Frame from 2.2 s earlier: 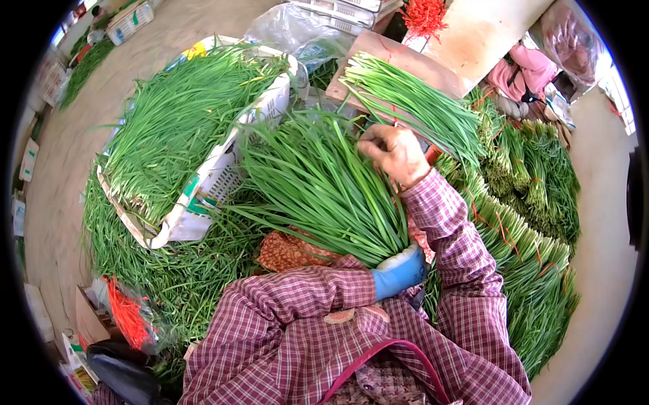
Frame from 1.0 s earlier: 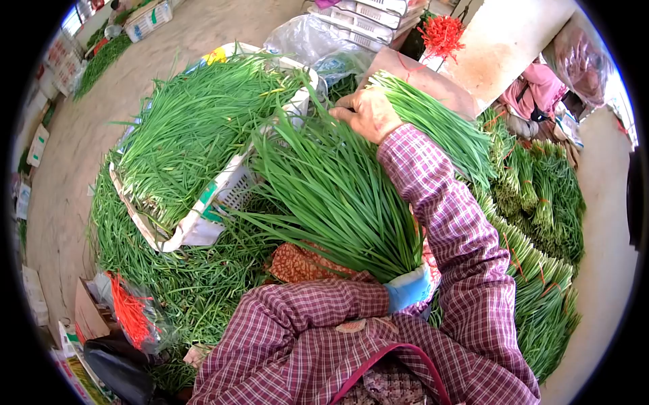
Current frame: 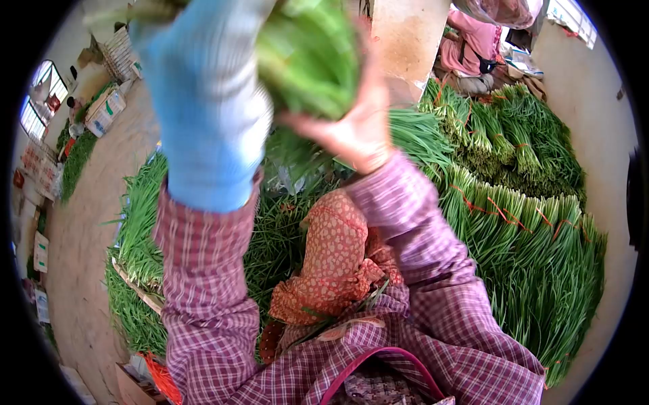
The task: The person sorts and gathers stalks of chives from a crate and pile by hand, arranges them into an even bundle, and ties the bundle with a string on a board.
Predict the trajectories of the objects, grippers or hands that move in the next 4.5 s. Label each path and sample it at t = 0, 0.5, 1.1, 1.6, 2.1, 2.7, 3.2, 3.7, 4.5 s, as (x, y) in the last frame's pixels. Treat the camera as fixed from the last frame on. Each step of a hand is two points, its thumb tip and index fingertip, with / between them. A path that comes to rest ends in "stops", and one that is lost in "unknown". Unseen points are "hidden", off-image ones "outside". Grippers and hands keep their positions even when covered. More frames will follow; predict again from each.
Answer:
bunch of green chives: (304, 66) (383, 88) (356, 111) (337, 117) (319, 124) hidden hidden hidden hidden
few loose chive stalks: hidden hidden hidden (309, 179) hidden hidden (329, 196) (299, 179) (276, 200)
left hand: (260, 12)/outside (332, 63)/(340, 59) (343, 131)/(341, 87) (266, 148)/(261, 132) (276, 252)/(278, 252) (311, 220)/(310, 218) (248, 254)/(251, 255) (286, 279)/(280, 275) (284, 275)/(280, 275)
right hand: (262, 171)/(328, 20) (389, 99)/(384, 62) (360, 124)/(350, 94) (340, 121)/(341, 92) (325, 113)/(323, 98) (328, 211)/(323, 202) (319, 197)/(326, 195) (290, 173)/(294, 185) (271, 206)/(277, 206)

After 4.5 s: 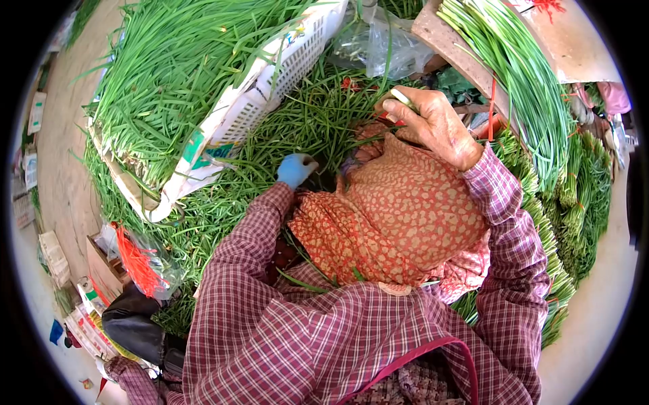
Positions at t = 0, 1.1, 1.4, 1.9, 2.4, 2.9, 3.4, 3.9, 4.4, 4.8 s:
few loose chive stalks: (404, 103) (391, 109) (394, 105) (385, 110) (384, 114) (370, 119) (363, 127) (304, 135) (196, 280) (238, 262)
left hand: (317, 165)/(310, 162) (293, 168)/(275, 127) (254, 174)/(244, 160) (241, 192)/(239, 189) (319, 158)/(308, 145) (288, 154)/(274, 137) (322, 168)/(316, 162) (294, 138)/(315, 138) (227, 204)/(250, 192) (227, 215)/(246, 187)
right hand: (387, 107)/(389, 106) (380, 113)/(385, 111) (385, 110)/(390, 107) (377, 113)/(383, 111) (376, 119)/(381, 113) (362, 123)/(365, 114) (360, 134)/(364, 127) (313, 119)/(296, 111) (209, 234)/(197, 230) (234, 274)/(205, 274)

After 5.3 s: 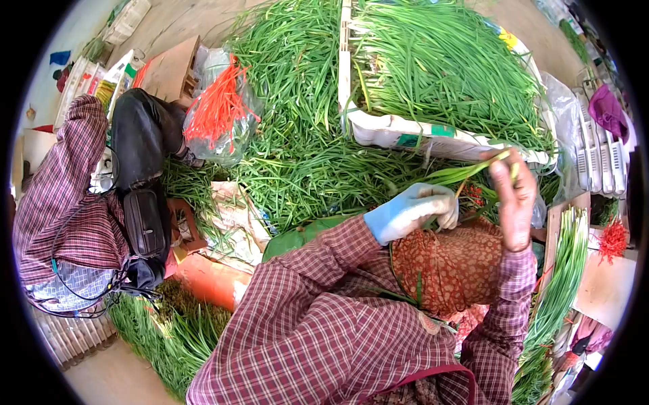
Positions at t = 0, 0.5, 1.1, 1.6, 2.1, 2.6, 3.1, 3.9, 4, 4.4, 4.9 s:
few loose chive stalks: (464, 173) (534, 173) (529, 164) hidden (593, 289) (579, 258) hidden hidden hidden hidden hidden
bunch of green chives: hidden hidden hidden hidden hidden hidden hidden (438, 19) (437, 17) (449, 17) (514, 17)
left hand: (450, 198)/(442, 219) (403, 177)/(394, 168) (535, 183)/(527, 178) (542, 218)/(546, 204) (463, 201)/(465, 194) (446, 140)/(448, 128) (368, 54)/(335, 34) (367, 58)/(344, 34) (367, 57)/(343, 33) (368, 58)/(342, 37) (366, 59)/(341, 38)
right hand: (495, 161)/(488, 162) (575, 150)/(560, 141) (579, 189)/(566, 161) unknown

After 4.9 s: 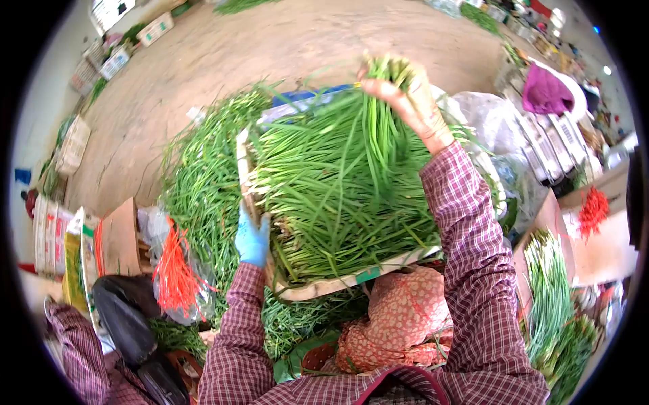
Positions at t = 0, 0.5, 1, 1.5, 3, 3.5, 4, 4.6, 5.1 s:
bunch of green chives: (382, 127) (543, 237) (520, 319) (446, 303) (404, 324) (391, 308) (390, 320) (381, 304) (388, 306)
left hand: (267, 215)/(239, 200) (255, 212)/(232, 197) (483, 337)/(494, 262) (427, 331)/(432, 301) (362, 313)/(419, 297) (349, 312)/(405, 292) (336, 309)/(394, 292) (375, 332)/(377, 312) (383, 332)/(384, 311)
right hand: (363, 84)/(358, 70) (613, 170)/(606, 149) (582, 324)/(593, 285) (568, 269)/(561, 255) (465, 306)/(466, 288) (500, 271)/(505, 267) (452, 311)/(469, 296) (496, 306)/(495, 290) (480, 313)/(483, 307)

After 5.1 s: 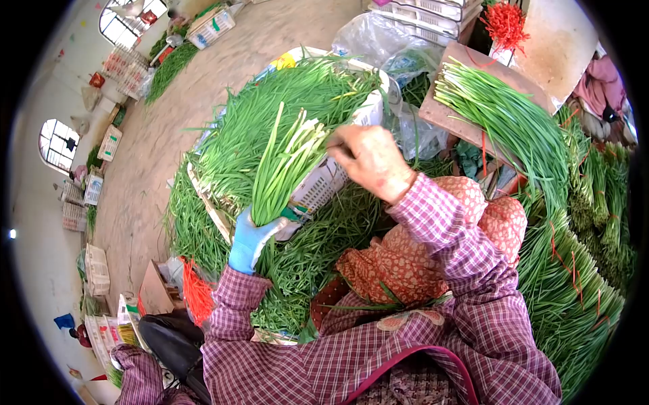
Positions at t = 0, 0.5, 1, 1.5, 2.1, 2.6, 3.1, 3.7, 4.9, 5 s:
bunch of green chives: (272, 194) (272, 197) (273, 198) (275, 203) (268, 215) (301, 215) (298, 221) (298, 232) stops
left hand: (285, 220)/(278, 203) (281, 221)/(269, 203) (283, 223)/(270, 205) (281, 220)/(265, 199) (282, 242)/(278, 228) (312, 242)/(317, 238) (308, 245)/(310, 243) (305, 257)/(307, 248) (300, 266)/(307, 252) (299, 267)/(307, 253)
right hand: (333, 149)/(336, 143) (339, 133)/(341, 121) (369, 102)/(375, 104) (310, 172)/(321, 157) (409, 103)/(420, 107) (299, 165)/(312, 123) (337, 144)/(345, 139) (368, 124)/(366, 120) (315, 155)/(315, 165) (323, 140)/(319, 146)

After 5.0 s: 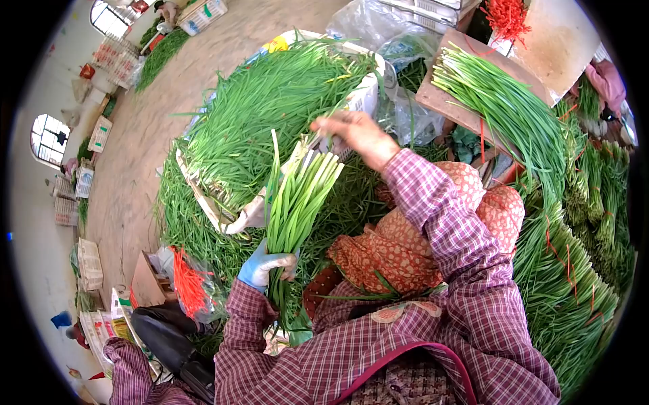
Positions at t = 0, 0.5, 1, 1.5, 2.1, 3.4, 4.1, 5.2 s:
bunch of green chives: (288, 221) (297, 212) (319, 202) (327, 161) (271, 186) (480, 109) (516, 83) (520, 103)
left hand: (293, 257)/(300, 242) (304, 246)/(316, 229) (317, 255)/(322, 210) (224, 151)/(233, 67) (182, 126)/(190, 113) (141, 108)/(151, 109) (503, 82)/(509, 55) (473, 113)/(493, 70)
right hand: (317, 122)/(313, 129) (301, 154)/(301, 115) (293, 90)/(281, 93) (257, 77)/(250, 68) (240, 147)/(228, 59) (457, 90)/(454, 75) (509, 86)/(508, 62) (502, 102)/(507, 75)

